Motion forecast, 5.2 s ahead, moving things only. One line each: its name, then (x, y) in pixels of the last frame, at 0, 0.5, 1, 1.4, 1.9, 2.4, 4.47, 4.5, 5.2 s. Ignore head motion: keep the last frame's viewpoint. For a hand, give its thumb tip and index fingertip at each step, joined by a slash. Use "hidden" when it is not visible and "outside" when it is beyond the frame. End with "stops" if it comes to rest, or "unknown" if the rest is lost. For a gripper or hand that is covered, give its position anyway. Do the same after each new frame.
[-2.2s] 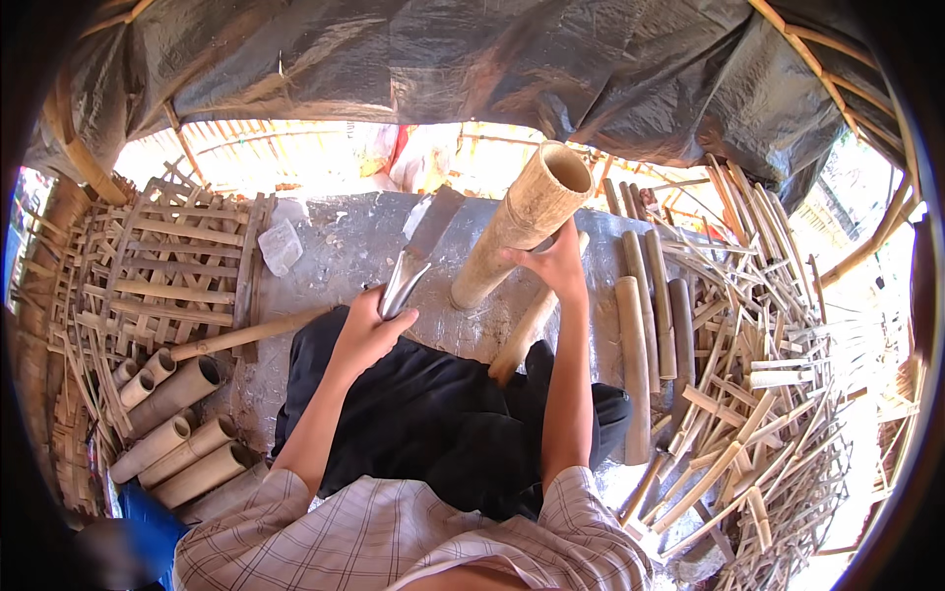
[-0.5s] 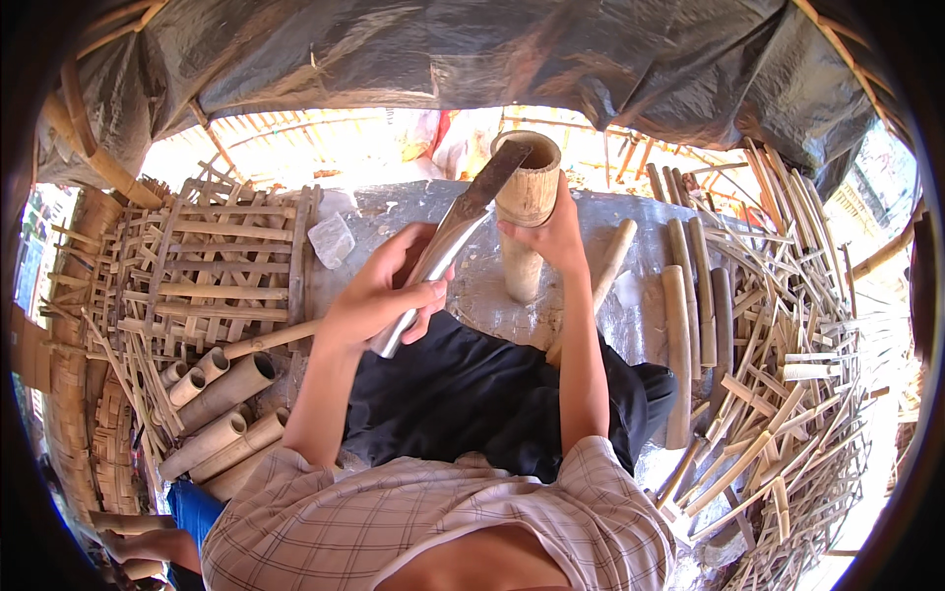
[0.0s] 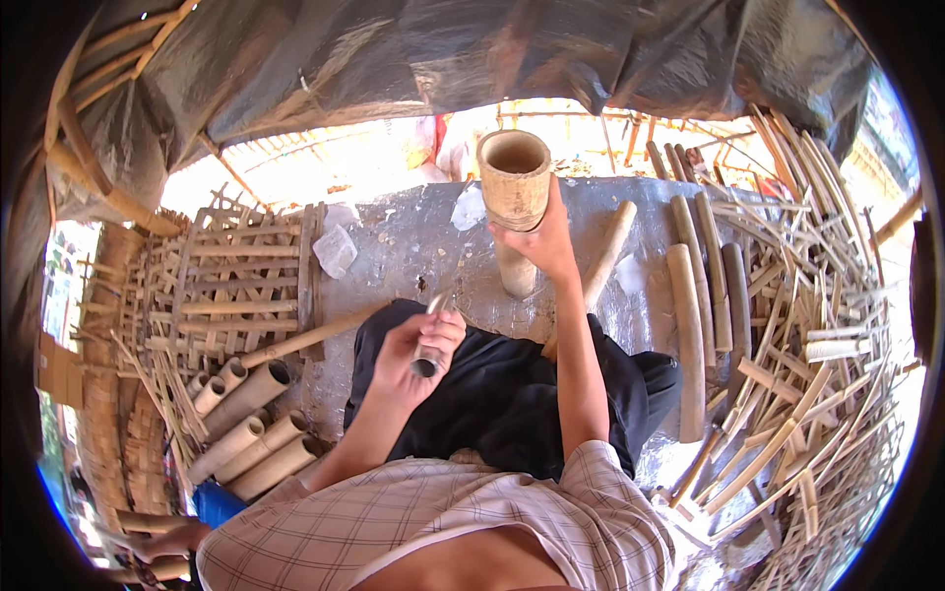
large metal knife: (434, 322) (425, 217) (437, 209) (440, 194) (447, 175) (436, 175) (430, 135) (429, 133) (425, 151)
thick hollow bamboo tube: (515, 219) (517, 223) (498, 220) (498, 198) (498, 179) (495, 180) (483, 180) stops
bamboo stick mallet: (596, 281) (596, 281) (596, 281) (596, 281) (596, 281) (596, 281) (606, 89) (630, 81) (555, 136)
left hand: (431, 316)/(441, 315) (447, 298)/(447, 271) (422, 294)/(411, 273) (438, 273)/(425, 257) (440, 249)/(429, 236) (434, 239)/(418, 234) (433, 168)/(410, 185) (432, 167)/(410, 185) (417, 202)/(400, 196)
right hand: (490, 227)/(525, 171) (489, 236)/(525, 181) (476, 230)/(501, 166) (477, 208)/(500, 151) (477, 187)/(500, 134) (478, 188)/(508, 136) (664, 197)/(673, 129) (666, 188)/(679, 114) (635, 226)/(639, 147)

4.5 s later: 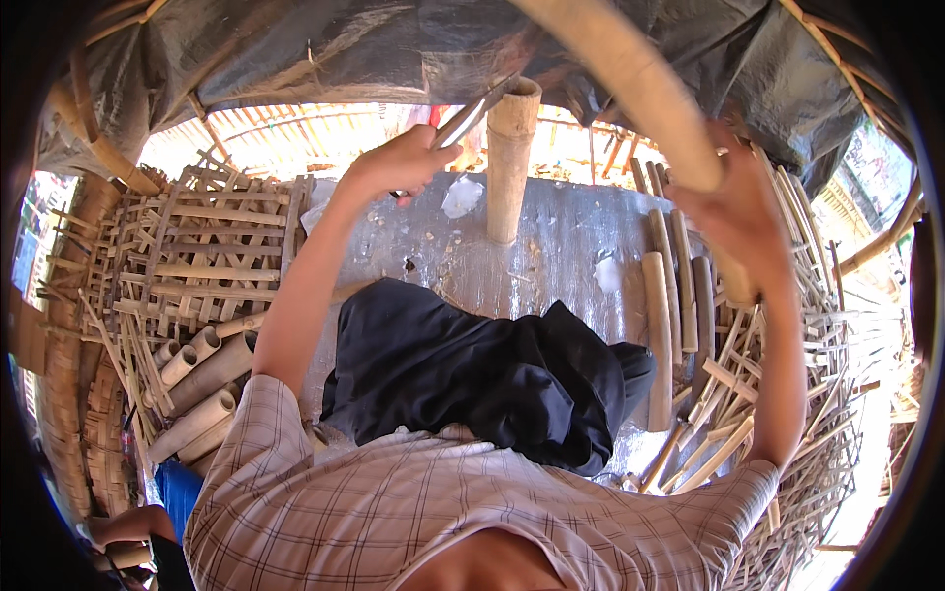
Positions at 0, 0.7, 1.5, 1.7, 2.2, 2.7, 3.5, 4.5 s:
large metal knife: (465, 117) (454, 133) (442, 140) (443, 137) (453, 143) (453, 158) (483, 169) (490, 183)
thick hollow bamboo tube: (508, 165) (501, 169) (490, 174) (495, 166) (499, 170) (501, 166) (511, 165) (502, 156)
bamboo stick mallet: (657, 106) (578, 140) (558, 151) (604, 113) (580, 121) (720, 95) (611, 96) (678, 104)
left hand: (464, 148)/(437, 162) (439, 179)/(420, 171) (398, 188)/(398, 176) (405, 185)/(403, 173) (418, 191)/(415, 179) (434, 198)/(419, 187) (484, 216)/(476, 207) (510, 225)/(496, 223)
right hand: (676, 195)/(692, 140) (641, 225)/(649, 161) (618, 234)/(629, 176) (655, 197)/(660, 141) (623, 184)/(627, 140) (727, 167)/(743, 113) (703, 200)/(703, 145) (715, 202)/(726, 149)

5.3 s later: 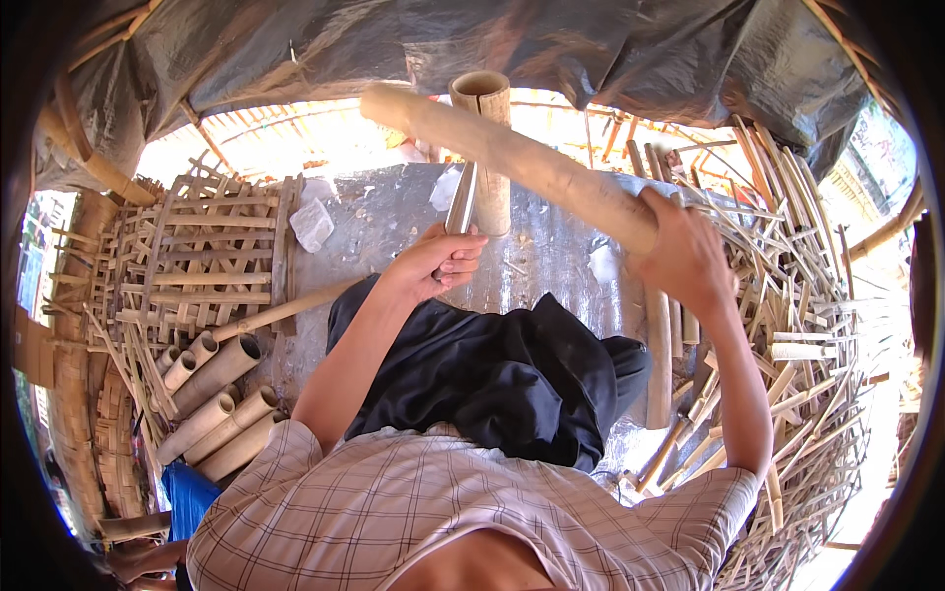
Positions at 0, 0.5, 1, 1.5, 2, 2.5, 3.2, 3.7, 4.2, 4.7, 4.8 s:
large metal knife: (464, 198) (477, 198) (467, 208) (484, 212) (466, 208) (488, 216) (465, 238) (454, 225) (466, 236) (475, 226) (475, 244)
thick hollow bamboo tube: (487, 160) (495, 169) (478, 170) (503, 160) (478, 160) (507, 149) (489, 156) (468, 156) (476, 156) (486, 152) (491, 153)
bamboo stick mallet: (554, 174) (507, 136) (521, 120) (527, 173) (664, 50) (523, 181) (507, 209) (646, 118) (516, 221) (592, 138) (519, 229)
left hand: (482, 238)/(470, 240) (490, 239)/(468, 253) (486, 250)/(463, 257) (494, 257)/(472, 259) (486, 245)/(461, 253) (507, 253)/(485, 258) (478, 272)/(463, 274) (469, 264)/(453, 266) (483, 270)/(460, 274) (490, 261)/(467, 265) (491, 276)/(470, 279)
right hand: (644, 254)/(645, 201) (615, 242)/(620, 201) (651, 184)/(638, 121) (585, 258)/(598, 209) (635, 90)/(650, 40) (592, 253)/(595, 216) (580, 282)/(584, 250) (614, 177)/(630, 116) (577, 288)/(586, 251) (574, 235)/(582, 216) (573, 301)/(581, 269)

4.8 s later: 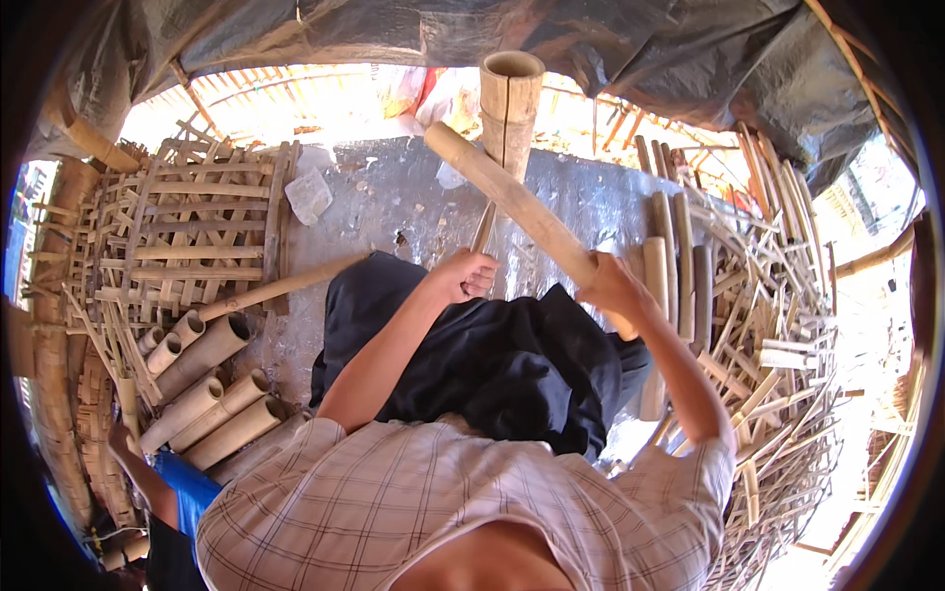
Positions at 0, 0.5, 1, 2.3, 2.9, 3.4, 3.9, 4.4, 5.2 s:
large metal knife: (484, 228) (478, 201) (481, 223) (505, 224) (478, 224) (479, 203) (466, 223) (473, 222) (485, 229)
thick hollow bamboo tube: (508, 136) (493, 124) (495, 129) (553, 149) (544, 133) (518, 115) (485, 136) (496, 169) (509, 130)
bamboo stick mallet: (532, 216) (619, 134) (529, 206) (626, 129) (510, 198) (670, 127) (516, 212) (499, 111) (589, 117)
left hand: (498, 261)/(477, 264) (495, 236)/(472, 236) (495, 259)/(475, 257) (511, 258)/(497, 254) (481, 256)/(466, 251) (485, 238)/(468, 232) (473, 254)/(452, 250) (480, 256)/(462, 250) (490, 264)/(477, 259)
right hand: (582, 293)/(590, 260) (635, 238)/(646, 203) (591, 263)/(594, 234) (638, 197)/(653, 168) (554, 269)/(564, 247) (630, 159)/(646, 143) (551, 263)/(560, 248) (539, 197)/(557, 158) (573, 172)/(598, 127)

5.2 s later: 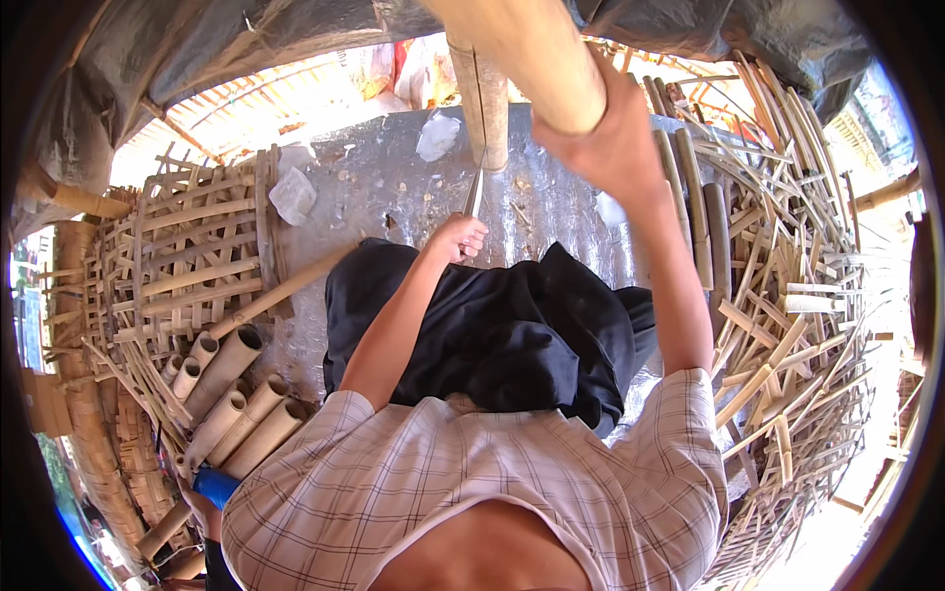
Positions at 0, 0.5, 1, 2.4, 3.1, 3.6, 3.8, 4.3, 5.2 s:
large metal knife: (475, 195) (488, 197) (485, 195) (460, 210) (480, 210) (470, 225) (454, 230) (448, 233) (457, 233)
thick hollow bamboo tube: (483, 89) (565, 95) (560, 91) (688, 315) (619, 208) (471, 92) (419, 77) (323, 136) (386, 121)
bamboo stick mallet: (546, 59) (512, 160) (604, 81) (527, 159) (541, 147) (518, 200) (491, 202) (456, 186) (560, 210)
left hand: (487, 230)/(472, 228) (494, 229)/(486, 229) (488, 229)/(479, 226) (458, 230)/(438, 225) (476, 244)/(463, 247) (460, 247)/(456, 249) (457, 256)/(447, 259) (458, 263)/(446, 264) (456, 269)/(453, 275)
right hand: (539, 124)/(561, 69) (567, 215)/(573, 188) (577, 154)/(596, 119) (557, 235)/(567, 226) (563, 249)/(572, 228) (554, 276)/(568, 258) (546, 272)/(557, 250) (551, 241)/(551, 209) (587, 316)/(596, 294)

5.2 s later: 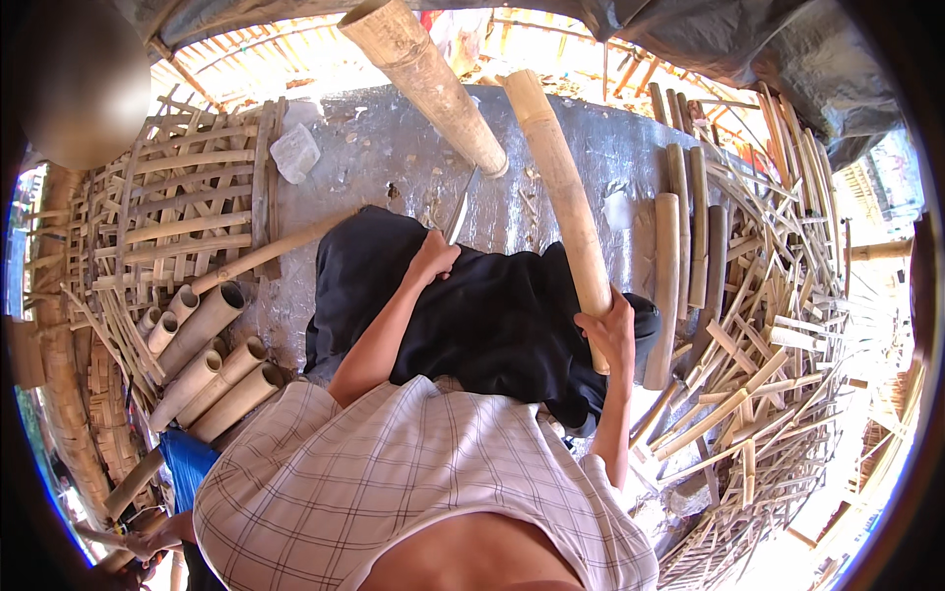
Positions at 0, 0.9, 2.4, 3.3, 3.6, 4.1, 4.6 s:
large metal knife: (459, 213) (462, 202) (433, 212) (384, 268) (389, 253) (400, 257) (404, 260)
thick hollow bamboo tube: (436, 89) (514, 75) (579, 306) (579, 306) (579, 306) (579, 306) (501, 148)
bamboo stick mallet: (570, 207) (531, 219) (486, 220) (495, 249) (485, 240) stops
left hand: (453, 249)/(449, 255) (453, 228)/(446, 224) (434, 232)/(423, 233) (380, 303)/(369, 299) (398, 273)/(395, 281) (404, 282)/(399, 285) (407, 290)/(397, 297)
right hand: (582, 316)/(593, 295) (588, 309)/(603, 287) (547, 262)/(555, 251) (538, 269)/(540, 252) (537, 269)/(541, 253) (511, 250)/(522, 229) (448, 224)/(474, 220)

